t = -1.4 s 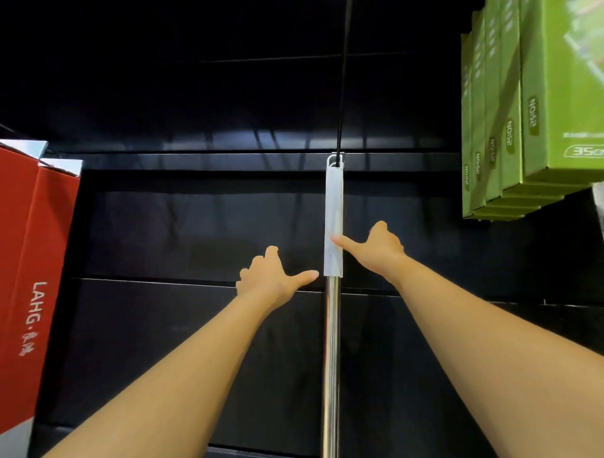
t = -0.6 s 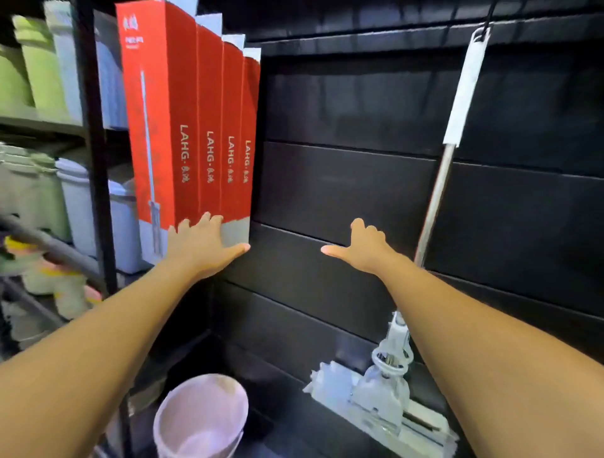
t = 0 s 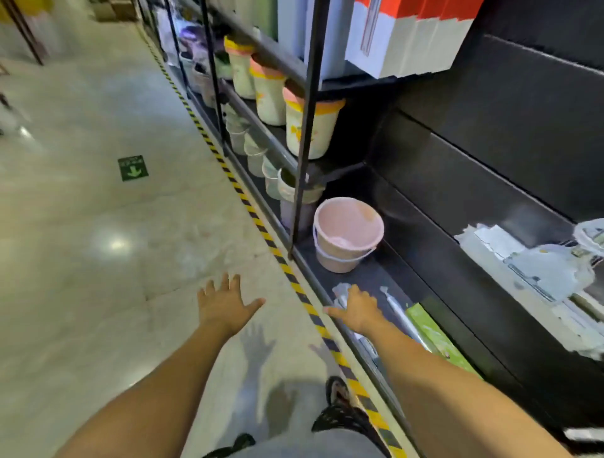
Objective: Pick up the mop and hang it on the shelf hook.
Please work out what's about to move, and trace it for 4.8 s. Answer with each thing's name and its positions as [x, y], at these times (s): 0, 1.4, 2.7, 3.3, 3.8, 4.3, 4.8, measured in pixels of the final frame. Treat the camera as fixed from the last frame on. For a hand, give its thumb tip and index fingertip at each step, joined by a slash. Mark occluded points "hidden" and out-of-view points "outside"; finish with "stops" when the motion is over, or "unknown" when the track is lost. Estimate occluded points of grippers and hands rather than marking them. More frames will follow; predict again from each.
left hand: [261, 301]/[233, 279] outside outside outside unknown
right hand: [318, 310]/[348, 291] outside/[191, 417] outside outside unknown

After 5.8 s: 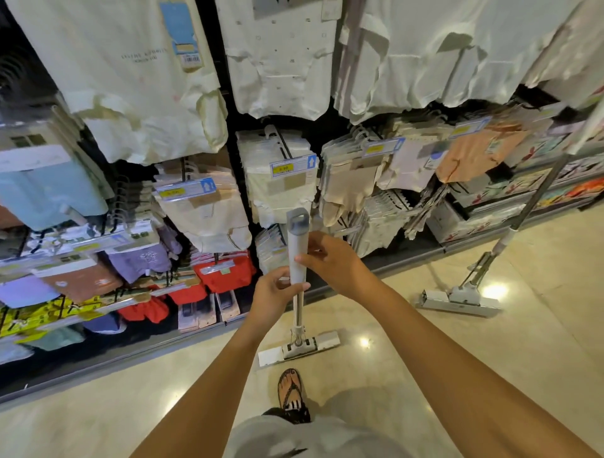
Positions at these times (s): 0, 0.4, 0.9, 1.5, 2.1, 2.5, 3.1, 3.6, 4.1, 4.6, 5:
white sponge mop with steel pole: [298, 295] [325, 284] [407, 327] outside outside outside hidden hidden hidden hidden hidden
left hand: [307, 284]/[304, 275] [342, 275]/[342, 264] [466, 336]/[449, 320] outside unknown
right hand: [297, 255]/[294, 245] [343, 240]/[343, 228] [511, 296]/[516, 271] outside unknown

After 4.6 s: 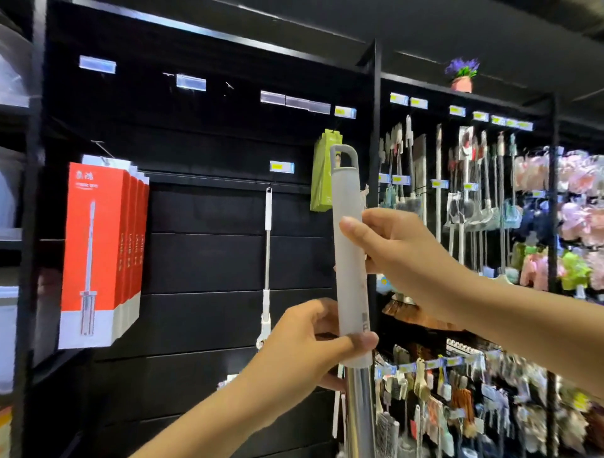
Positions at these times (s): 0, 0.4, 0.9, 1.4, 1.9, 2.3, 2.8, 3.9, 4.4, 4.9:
white sponge mop with steel pole: [356, 359] [280, 298] [282, 283] [300, 272] [296, 255] [284, 238] [274, 224] [273, 230] [268, 232] [268, 234]
left hand: [368, 328]/[358, 308] [292, 279]/[291, 268] [292, 273]/[289, 265] [306, 264]/[302, 258] [301, 249]/[298, 245] [290, 231]/[289, 227] [280, 217]/[280, 212] [278, 223]/[277, 221] [273, 222]/[272, 221] [273, 224]/[259, 210]
right hand: [336, 216]/[332, 237] [281, 207]/[282, 221] [285, 226]/[285, 225] [296, 228]/[295, 229] [291, 219]/[288, 221] [284, 203]/[284, 210] [276, 189]/[276, 196] [273, 198]/[273, 206] [270, 199]/[272, 206] [269, 202]/[278, 199]

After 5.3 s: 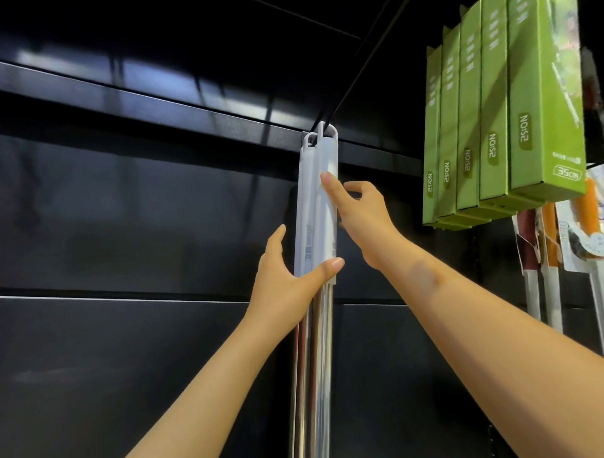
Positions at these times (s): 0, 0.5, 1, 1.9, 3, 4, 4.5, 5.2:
white sponge mop with steel pole: [325, 302] [327, 322] [344, 366] stops
left hand: [340, 259]/[284, 215] [340, 257]/[274, 203] [515, 316]/[438, 228] unknown
right hand: [323, 174]/[343, 182] [328, 192]/[376, 188] [601, 328]/outside unknown

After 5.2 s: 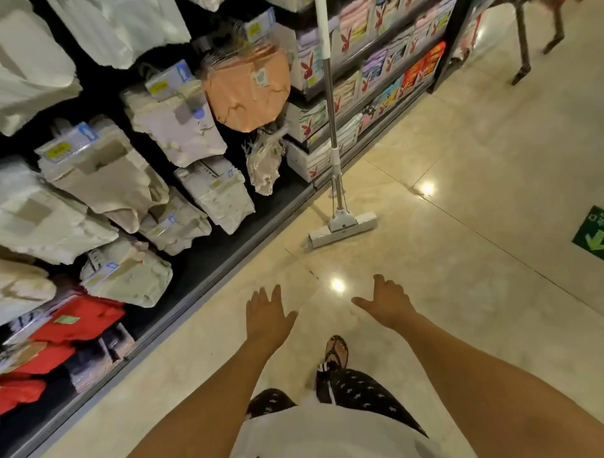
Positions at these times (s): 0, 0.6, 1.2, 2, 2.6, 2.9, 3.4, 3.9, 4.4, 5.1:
white sponge mop with steel pole: [332, 128] [332, 128] [332, 128] [339, 140] [405, 177] [442, 230] [524, 394] outside outside outside
left hand: [295, 305]/[274, 281] [309, 219]/[291, 203] [323, 47]/[308, 48] [335, 47]/[336, 44] [446, 65]/[448, 76] [528, 136]/[527, 154] outside outside unknown
right hand: [351, 294]/[376, 275] [367, 196]/[388, 189] [328, 17]/[343, 15] [335, 11]/[332, 14] [462, 35]/[471, 23] [574, 92]/[584, 99] outside unknown

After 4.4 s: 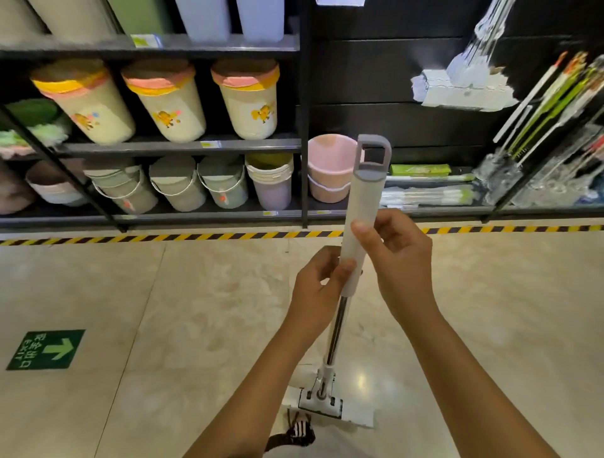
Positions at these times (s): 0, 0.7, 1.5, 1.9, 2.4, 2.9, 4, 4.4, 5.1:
white sponge mop with steel pole: [345, 295] [376, 234] [448, 161] [467, 117] [463, 58] outside outside outside outside
left hand: [353, 256]/[357, 254] [414, 159]/[419, 161] [497, 76]/[508, 68] [520, 3]/[514, 13] outside outside outside outside outside
right hand: [349, 222]/[360, 221] [428, 129]/[430, 128] [525, 21]/[520, 25] outside outside outside outside outside outside

